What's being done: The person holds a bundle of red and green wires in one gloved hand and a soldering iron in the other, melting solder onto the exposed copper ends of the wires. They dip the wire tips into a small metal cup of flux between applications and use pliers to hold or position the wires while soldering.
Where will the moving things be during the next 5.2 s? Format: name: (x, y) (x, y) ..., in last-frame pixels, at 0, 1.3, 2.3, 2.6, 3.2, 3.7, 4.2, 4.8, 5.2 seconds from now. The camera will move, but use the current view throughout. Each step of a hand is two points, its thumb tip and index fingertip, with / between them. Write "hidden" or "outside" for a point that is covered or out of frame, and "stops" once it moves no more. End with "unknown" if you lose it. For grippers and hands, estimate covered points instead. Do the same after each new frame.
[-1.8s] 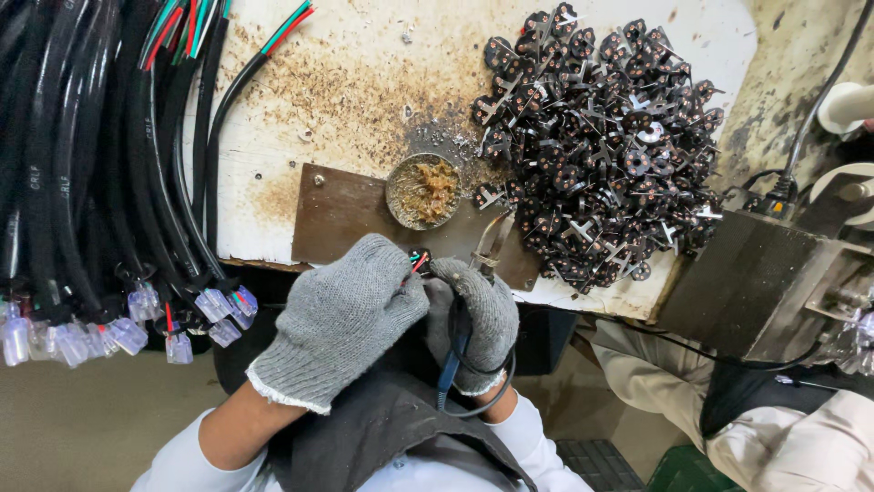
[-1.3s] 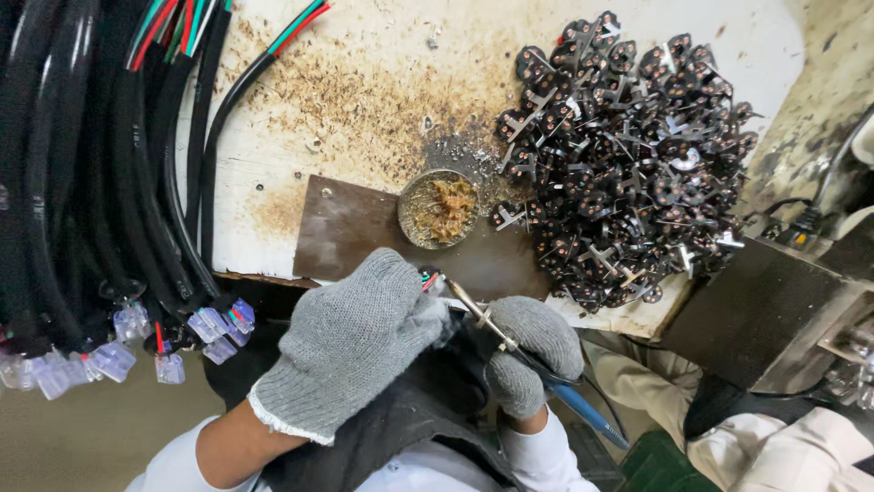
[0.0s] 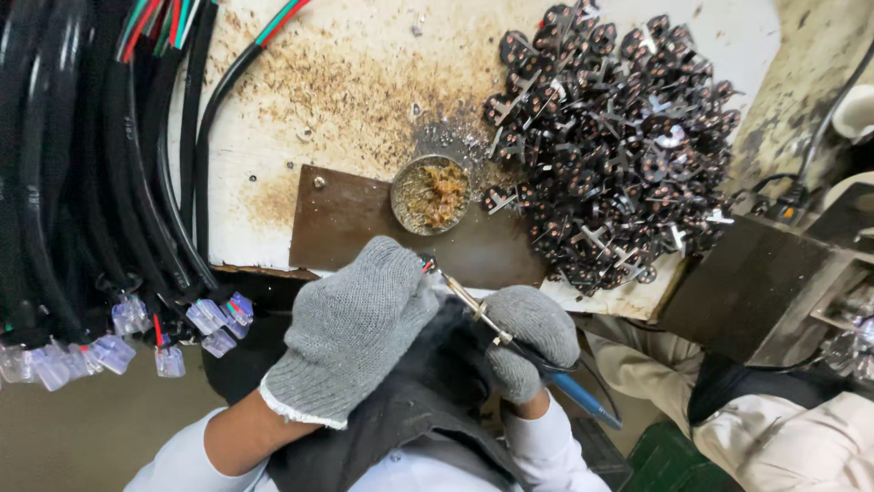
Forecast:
soldering iron with blue handle: (526, 353) (538, 365) (541, 273) (543, 270) (512, 307) (467, 310) (486, 275) (498, 295) (612, 383)
black cable with red and green wires: (422, 271) (426, 271) (377, 261) (381, 259) (370, 277) (378, 297) (459, 424) hidden hidden
small round black switch contact: (427, 261) (432, 265) (383, 253) (386, 253) (383, 256) (399, 274) (553, 383) hidden hidden
small round black switch contact: hidden hidden hidden (517, 221) (474, 265) hidden hidden (460, 244) (460, 244)
left hand: (432, 294)/(412, 283) (430, 288)/(411, 284) (385, 284)/(367, 272) (386, 279)/(369, 273) (388, 277)/(365, 277) (401, 286)/(375, 292) (434, 347)/(439, 348) (277, 136)/(260, 135) (175, 131)/(148, 123)
right hand: (464, 348)/(475, 324) (496, 343)/(501, 340) (510, 235)/(552, 219) (520, 243)/(543, 229) (462, 284)/(470, 271) (462, 306)/(455, 274) (459, 288)/(465, 269) (470, 264)/(494, 258) (555, 315)/(544, 313)

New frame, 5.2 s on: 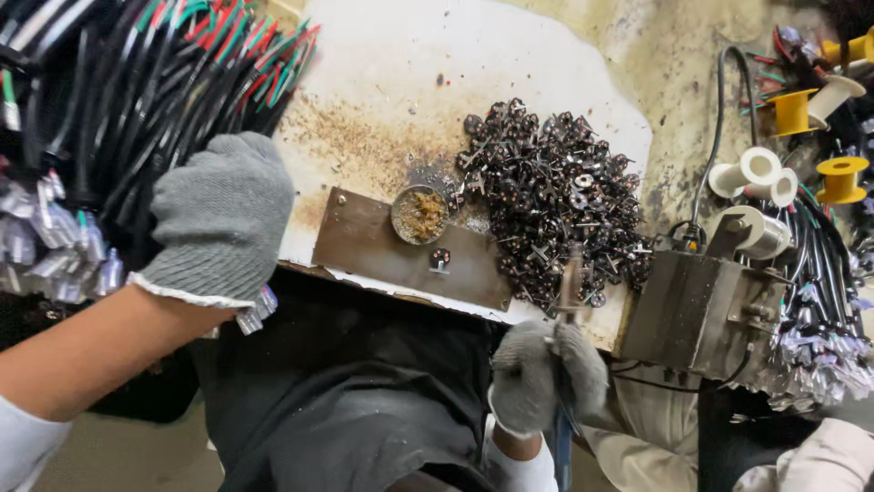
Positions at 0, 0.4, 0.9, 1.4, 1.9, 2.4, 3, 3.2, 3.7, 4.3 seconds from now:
soldering iron with blue handle: (564, 358) (501, 309) (638, 332) (506, 329) (493, 333) (484, 340) (496, 314) (503, 303) (467, 301) (498, 350)
black cable with red and green wires: hidden (243, 114) (398, 355) (436, 339) (434, 347) (404, 371) (409, 323) (396, 274) (389, 284) (403, 276)
small round black switch contact: (440, 258) (440, 258) (440, 258) (440, 258) (440, 258) (440, 258) (440, 258) (440, 258) (433, 267) (415, 261)
left hand: (249, 165)/(233, 159) (264, 165)/(254, 133) (396, 346)/(402, 340) (432, 340)/(430, 324) (426, 345)/(427, 344) (382, 349)/(426, 357) (425, 315)/(420, 312) (408, 265)/(403, 266) (390, 279)/(388, 274) (409, 278)/(407, 271)
right hand: (514, 306)/(505, 303) (478, 297)/(489, 278) (451, 356)/(475, 332) (457, 338)/(496, 298) (441, 357)/(489, 307) (437, 357)/(473, 318) (459, 314)/(506, 291) (472, 291)/(512, 272) (437, 284)/(446, 263) (468, 334)/(468, 322)

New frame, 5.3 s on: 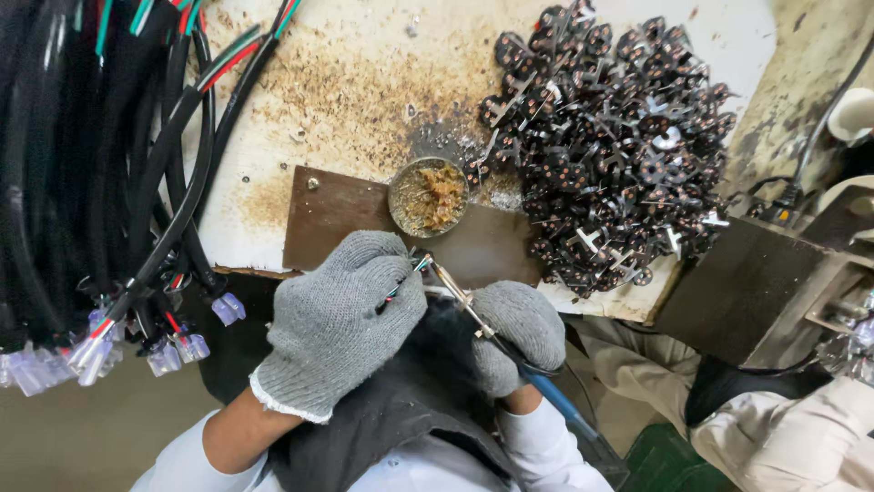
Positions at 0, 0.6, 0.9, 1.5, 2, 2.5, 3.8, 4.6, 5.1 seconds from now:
soldering iron with blue handle: (509, 351) (514, 347) (493, 358) (501, 348) (573, 318) (556, 313) (521, 350) (560, 324) (536, 345)
black cable with red and green wires: (396, 290) (401, 286) (401, 288) (401, 284) (401, 287) (400, 291) (411, 280) (398, 288) (421, 322)
small round black switch contact: (419, 258) (421, 257) (419, 259) (421, 257) (425, 262) (424, 267) (425, 263) (423, 262) (442, 295)
left hand: (414, 280)/(407, 268) (414, 282)/(408, 269) (415, 282)/(406, 272) (417, 280)/(408, 269) (417, 285)/(407, 274) (423, 284)/(413, 281) (418, 291)/(408, 280) (419, 287)/(398, 277) (426, 346)/(422, 321)
right hand: (454, 346)/(463, 315) (462, 340)/(470, 313) (458, 341)/(465, 316) (470, 329)/(472, 304) (565, 329)/(546, 308) (562, 299)/(571, 285) (478, 321)/(493, 305) (532, 313)/(542, 278) (479, 330)/(516, 318)

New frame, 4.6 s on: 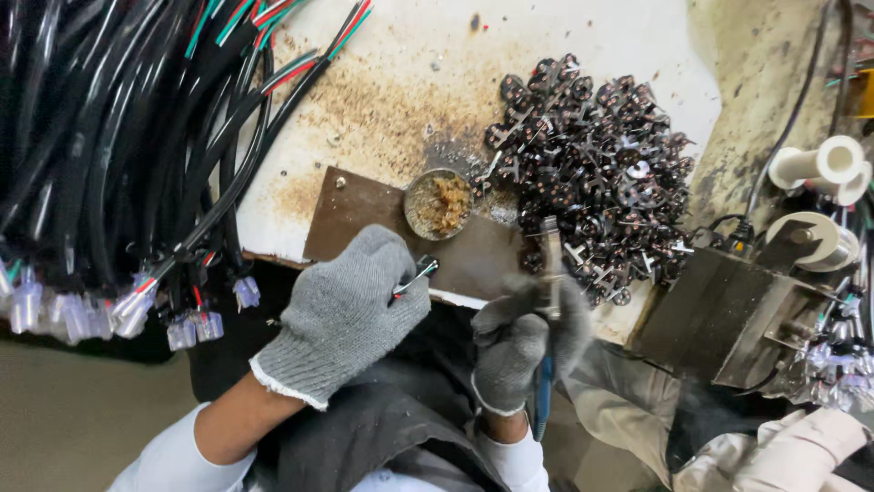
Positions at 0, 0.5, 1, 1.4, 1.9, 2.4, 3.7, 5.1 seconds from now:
soldering iron with blue handle: (549, 328) (527, 348) (513, 342) (521, 309) (510, 312) (462, 313) (464, 322) (514, 350)
black cable with red and green wires: (404, 287) (423, 321) (435, 331) (414, 258) (425, 260) (425, 283) (412, 281) (415, 278)
small round black switch contact: (427, 265) (444, 295) (452, 305) (430, 258) (435, 274) (440, 289) (419, 276) (421, 273)
left hand: (423, 288)/(404, 277) (427, 343)/(425, 319) (441, 350)/(442, 328) (422, 260)/(409, 258) (435, 263)/(418, 262) (417, 291)/(415, 284) (412, 293)/(405, 281) (416, 290)/(409, 276)
right hand: (525, 316)/(533, 288) (474, 336)/(510, 321) (453, 338)/(510, 308) (476, 289)/(533, 279) (468, 286)/(478, 282) (435, 295)/(435, 282) (421, 301)/(436, 291) (465, 341)/(466, 325)

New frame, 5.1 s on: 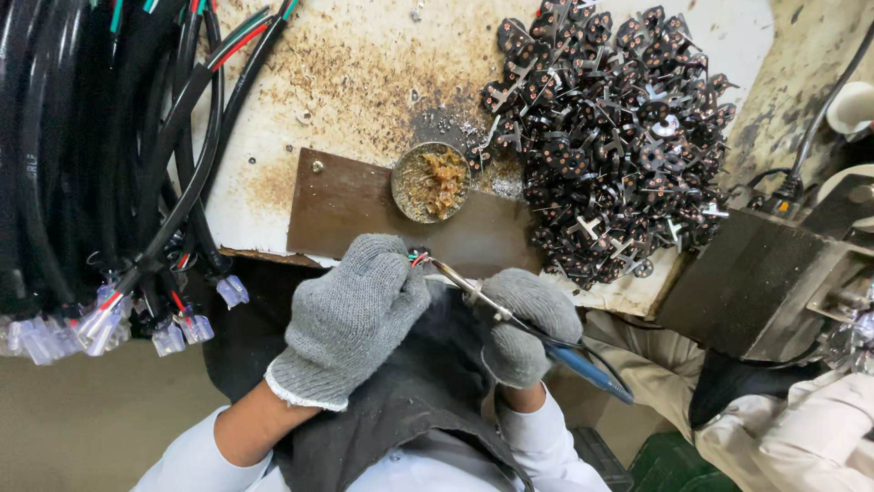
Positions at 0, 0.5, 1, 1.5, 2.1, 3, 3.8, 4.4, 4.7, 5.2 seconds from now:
soldering iron with blue handle: (526, 328) (513, 349) (510, 351) (492, 354) (569, 311) (512, 202) (521, 238) (493, 284) (482, 291) (481, 294)
black cable with red and green wires: (412, 261) (412, 264) (413, 262) (410, 270) (414, 263) (369, 233) (372, 241) (396, 260) (392, 258) (353, 301)
small round black switch contact: (419, 256) (420, 258) (420, 256) (419, 255) (422, 257) (376, 229) (382, 235) (406, 256) (407, 251) (402, 265)
left hand: (415, 274)/(405, 260) (418, 282)/(404, 265) (422, 274)/(407, 266) (420, 275)/(408, 265) (420, 270)/(407, 268) (376, 250)/(359, 238) (376, 255)/(356, 251) (401, 270)/(389, 267) (400, 263)/(383, 262) (348, 311)/(342, 280)
right hand: (472, 321)/(474, 302) (461, 344)/(467, 314) (461, 348)/(467, 309) (464, 344)/(469, 307) (536, 279)/(555, 255) (487, 173)/(502, 142) (496, 202)/(504, 158) (469, 258)/(488, 243) (467, 269)/(472, 249) (464, 269)/(471, 249)

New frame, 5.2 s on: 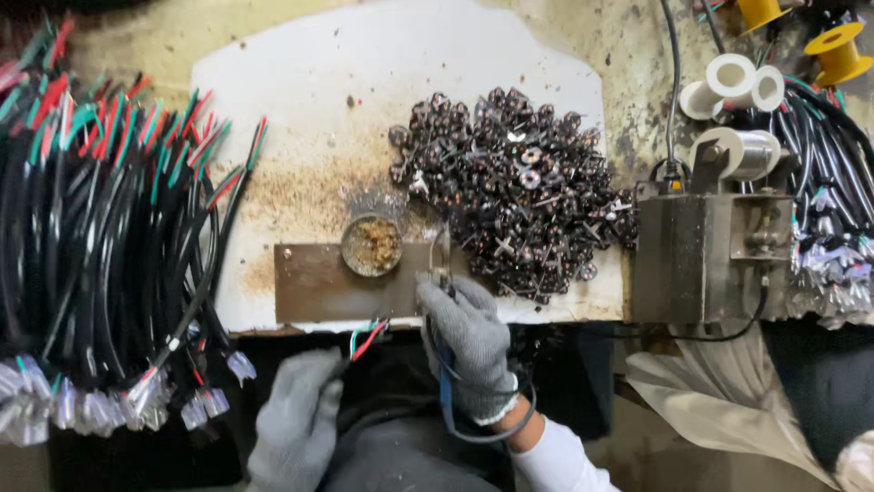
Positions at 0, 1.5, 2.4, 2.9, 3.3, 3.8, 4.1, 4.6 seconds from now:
soldering iron with blue handle: (442, 325) (442, 349) (501, 337) (525, 329) (475, 345) (485, 333) (483, 342) (491, 307)
black cable with red and green wires: (208, 271) (208, 271) (226, 238) (432, 369) (391, 370) (402, 351) (380, 383) (363, 320)
left hand: (344, 375)/(331, 347) (387, 388)/(384, 361) (227, 269)/(218, 262) (398, 393)/(418, 357) (394, 382)/(396, 370) (407, 366)/(408, 351) (401, 381)/(379, 379) (377, 308)/(371, 307)
right hand: (425, 310)/(419, 288) (409, 380)/(432, 316) (457, 317)/(457, 319) (462, 353)/(491, 317) (456, 351)/(480, 314) (439, 354)/(473, 293) (435, 361)/(469, 306) (448, 310)/(487, 278)

